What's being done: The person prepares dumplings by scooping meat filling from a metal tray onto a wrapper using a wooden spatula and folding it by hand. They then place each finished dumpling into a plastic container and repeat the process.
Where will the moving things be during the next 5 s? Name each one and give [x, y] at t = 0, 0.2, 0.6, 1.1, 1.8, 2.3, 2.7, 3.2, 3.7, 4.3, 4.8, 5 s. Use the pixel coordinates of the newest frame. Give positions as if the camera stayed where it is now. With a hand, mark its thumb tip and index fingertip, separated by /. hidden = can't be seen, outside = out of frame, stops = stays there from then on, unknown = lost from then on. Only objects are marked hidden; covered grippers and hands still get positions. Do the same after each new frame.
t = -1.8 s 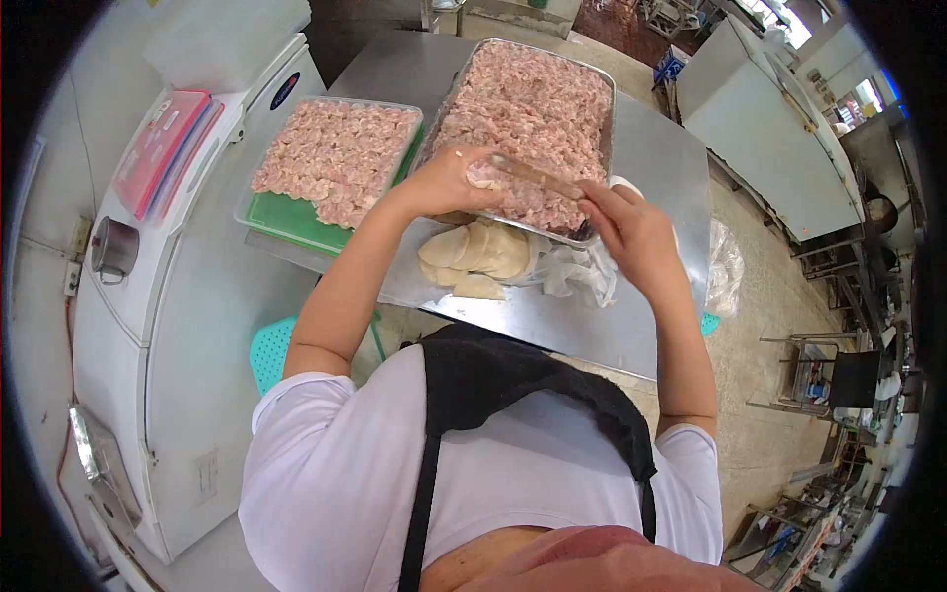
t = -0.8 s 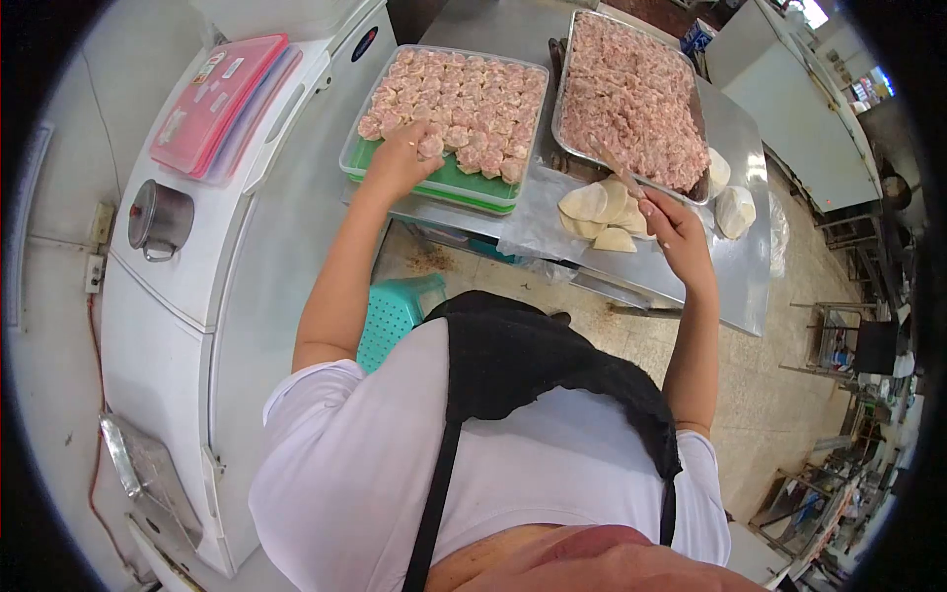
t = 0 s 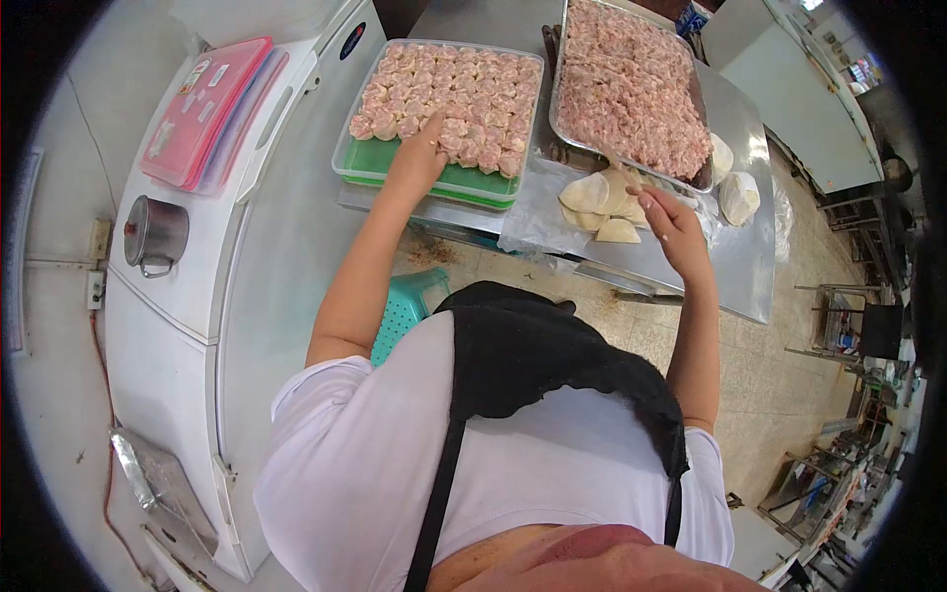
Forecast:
wooden spatula: [627, 178] [643, 145] [709, 166] [725, 162] [698, 177] [688, 144] [650, 134] [644, 111] [676, 115] [707, 128] [692, 126] [711, 128]
meat dumpling in round wrapper: hidden hidden hidden [604, 188] [631, 187] [617, 164] [625, 138] [624, 90] [620, 98] [680, 108] [656, 113] [673, 110]
left hand: [440, 153]/[437, 107] [428, 148]/[435, 108] [514, 135]/[525, 111] [601, 193]/[595, 180] [632, 190]/[626, 185] [616, 145]/[611, 146] [615, 110]/[617, 108] [594, 52]/[623, 56] [589, 42]/[621, 64] [691, 128]/[699, 92] [672, 129]/[655, 105] [694, 132]/[667, 104]
right hand: [643, 195]/[636, 190] [673, 177]/[662, 184] [736, 167]/[748, 173] [733, 165]/[742, 170] [705, 180]/[710, 186] [699, 143]/[686, 145] [646, 152]/[644, 163] [661, 129]/[659, 119] [713, 144]/[709, 133] [737, 153]/[725, 149] [708, 145]/[701, 129] [732, 149]/[725, 140]

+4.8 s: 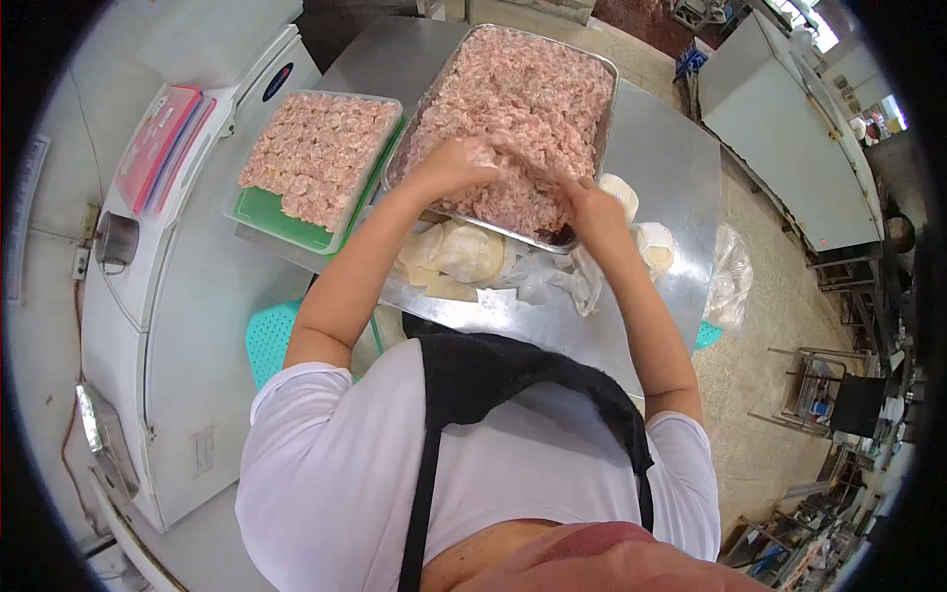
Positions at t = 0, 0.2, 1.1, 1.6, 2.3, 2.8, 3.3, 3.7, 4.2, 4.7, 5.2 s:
wooden spatula: [542, 169] [567, 169] [538, 179] [390, 163] [391, 206] [446, 190] [567, 204] [555, 238] [545, 199] [526, 223] [483, 184]
meat dumpling in round wrapper: [482, 157] [489, 153] [467, 172] [363, 161] [259, 198] [276, 196] hidden hidden hidden hidden hidden
meat dumpling in round wrapper: [471, 253] [471, 253] [471, 253] [471, 253] [471, 253] [471, 253] [471, 253] [472, 255] [435, 240] [451, 245] [458, 166]
left hand: [498, 176]/[490, 147] [505, 178]/[495, 145] [486, 196]/[498, 136] [366, 187]/[381, 153] [262, 211]/[258, 175] [282, 204]/[270, 162] [448, 260]/[458, 244] [459, 247]/[449, 235] [421, 213]/[439, 208] [439, 215]/[462, 211] [413, 120]/[467, 124]
right hand: [562, 191]/[556, 171] [595, 196]/[593, 183] [570, 210]/[570, 191] [427, 190]/[436, 174] [395, 237]/[409, 224] [461, 220]/[468, 226] [595, 206]/[616, 215] [572, 242]/[586, 247] [556, 192]/[569, 200] [538, 221]/[554, 230] [508, 202]/[510, 183]

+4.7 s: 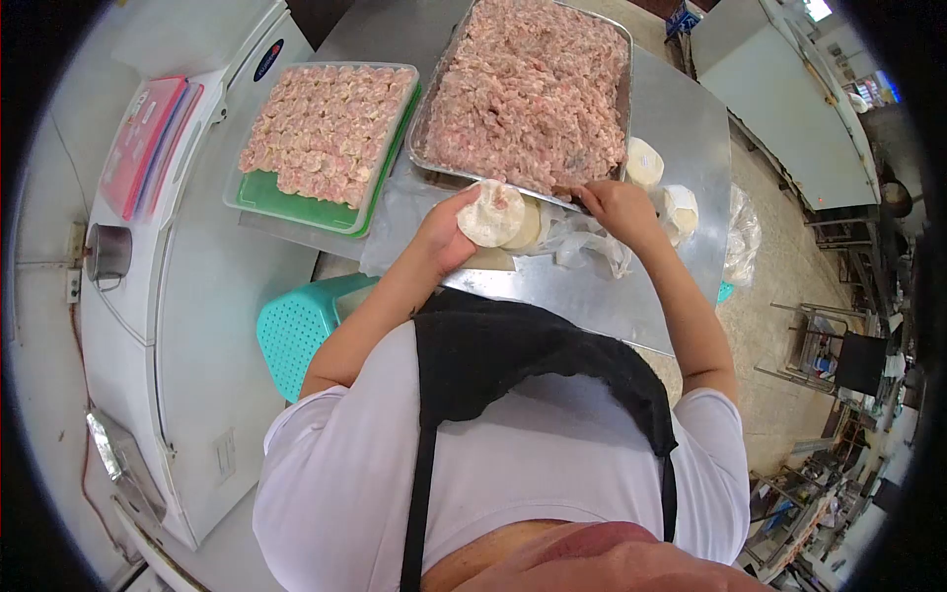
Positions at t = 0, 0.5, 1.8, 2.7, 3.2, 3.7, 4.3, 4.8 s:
wooden spatula: [565, 188] [530, 149] [592, 129] [544, 143] [428, 144] [474, 155] [580, 128] [577, 166]
meat dumpling in round wrapper: [491, 213] [503, 131] [529, 114] [498, 128] [298, 144] [267, 186] stops
left hand: [478, 183]/[500, 178] [449, 84]/[505, 87] [551, 133]/[546, 110] [513, 163]/[512, 128] [309, 169]/[305, 140] [269, 192]/[252, 151] [350, 196]/[359, 159] [472, 220]/[467, 210]
right hand: [580, 185]/[593, 194] [559, 168]/[557, 148] [629, 154]/[623, 137] [602, 169]/[597, 149] [455, 164]/[461, 142] [482, 187]/[490, 169] [623, 134]/[640, 141] [593, 167]/[606, 179]

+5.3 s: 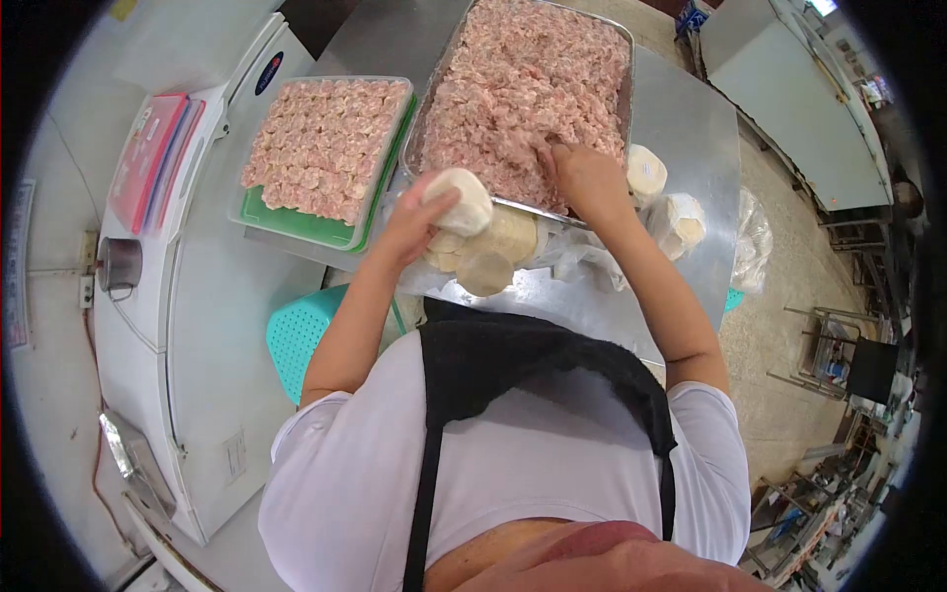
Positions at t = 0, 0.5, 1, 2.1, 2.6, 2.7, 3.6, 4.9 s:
wooden spatula: [550, 144] [556, 158] [512, 110] [527, 124] [543, 136] [515, 141] [538, 165] [395, 189]
meat dumpling in round wrapper: [459, 201] [492, 136] [485, 90] [488, 104] [488, 128] [489, 131] [501, 146] [350, 181]
left hand: [445, 178]/[458, 172] [468, 103]/[490, 104] [435, 49]/[494, 50] [449, 54]/[495, 64] [504, 146]/[516, 70] [498, 165]/[527, 116] [521, 175]/[537, 135] [365, 218]/[364, 169]
right hand: [547, 150]/[566, 156] [552, 160]/[552, 185] [516, 130]/[527, 117] [579, 148]/[582, 132] [594, 162]/[590, 169] [573, 175]/[571, 167] [585, 192]/[580, 181] [436, 222]/[448, 195]

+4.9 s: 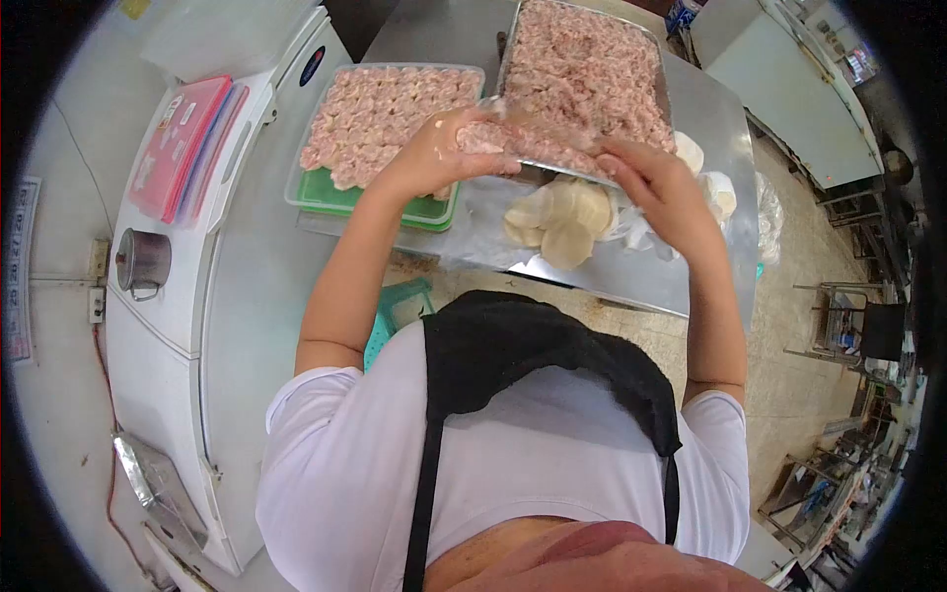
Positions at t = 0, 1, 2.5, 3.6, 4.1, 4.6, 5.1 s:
wooden spatula: [559, 136] [583, 168] [650, 122] [596, 120] [644, 94] [636, 146] [655, 134]
meat dumpling in round wrapper: [482, 138] [438, 201] stops
meat dumpling in round wrapper: hidden hidden [569, 194] [560, 98] [576, 79] [605, 127] [611, 111]
left hand: [507, 169]/[499, 128] [432, 203]/[440, 158] [568, 189]/[564, 189] [522, 53]/[560, 65] [583, 71]/[575, 58] [613, 148]/[621, 116] [634, 135]/[616, 101]
right hand: [608, 162]/[602, 146] [600, 201]/[588, 196] [652, 127]/[656, 134] [629, 143]/[627, 132] [674, 120]/[663, 110] [666, 159]/[654, 148] [687, 152]/[683, 146]

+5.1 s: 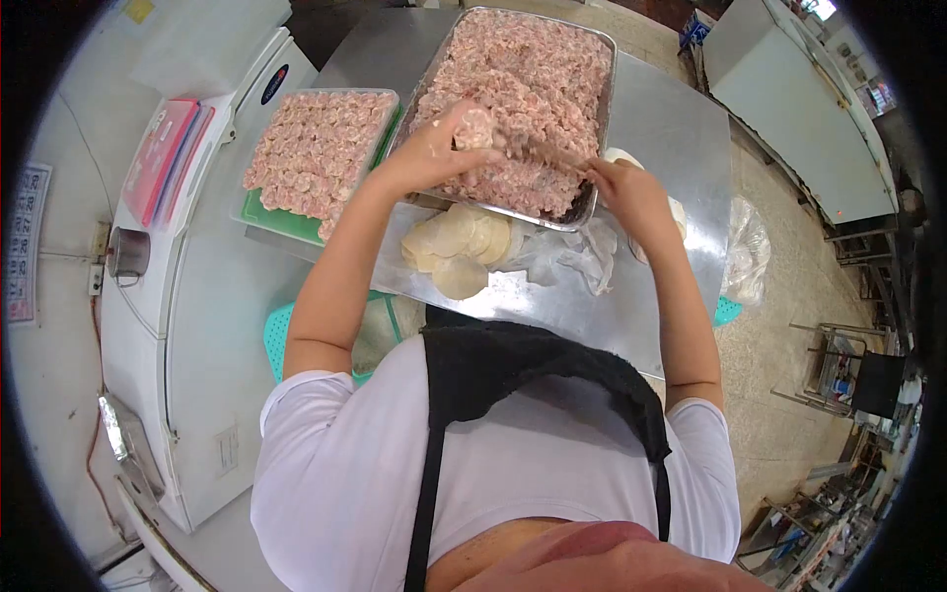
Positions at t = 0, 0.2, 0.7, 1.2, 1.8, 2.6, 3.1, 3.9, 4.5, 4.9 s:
wooden spatula: [556, 154] [541, 169] [503, 155] [422, 162] [399, 194] [539, 169] [576, 177] [563, 214] [483, 152] [456, 146]
meat dumpling in round wrapper: [475, 133] [480, 147] [437, 156] [267, 168] [253, 202] stops
round dumpling wrapper: hidden hidden hidden hidden hidden [401, 246] [464, 236] [431, 215] [383, 169] [411, 122]
left hand: [493, 160]/[489, 120] [497, 171]/[508, 133] [454, 171]/[454, 139] [278, 188]/[274, 154] [263, 207]/[248, 172] [387, 254]/[394, 238] [449, 241]/[449, 230] [422, 200]/[424, 203] [369, 129]/[390, 134] [372, 88]/[424, 88]
right hand: [596, 174]/[596, 166] [581, 188]/[573, 172] [553, 173]/[552, 154] [445, 200]/[458, 181] [411, 232]/[414, 224] [570, 172]/[592, 175] [586, 179]/[604, 191] [574, 215]/[593, 227] [491, 150]/[480, 167] [465, 165]/[469, 157]

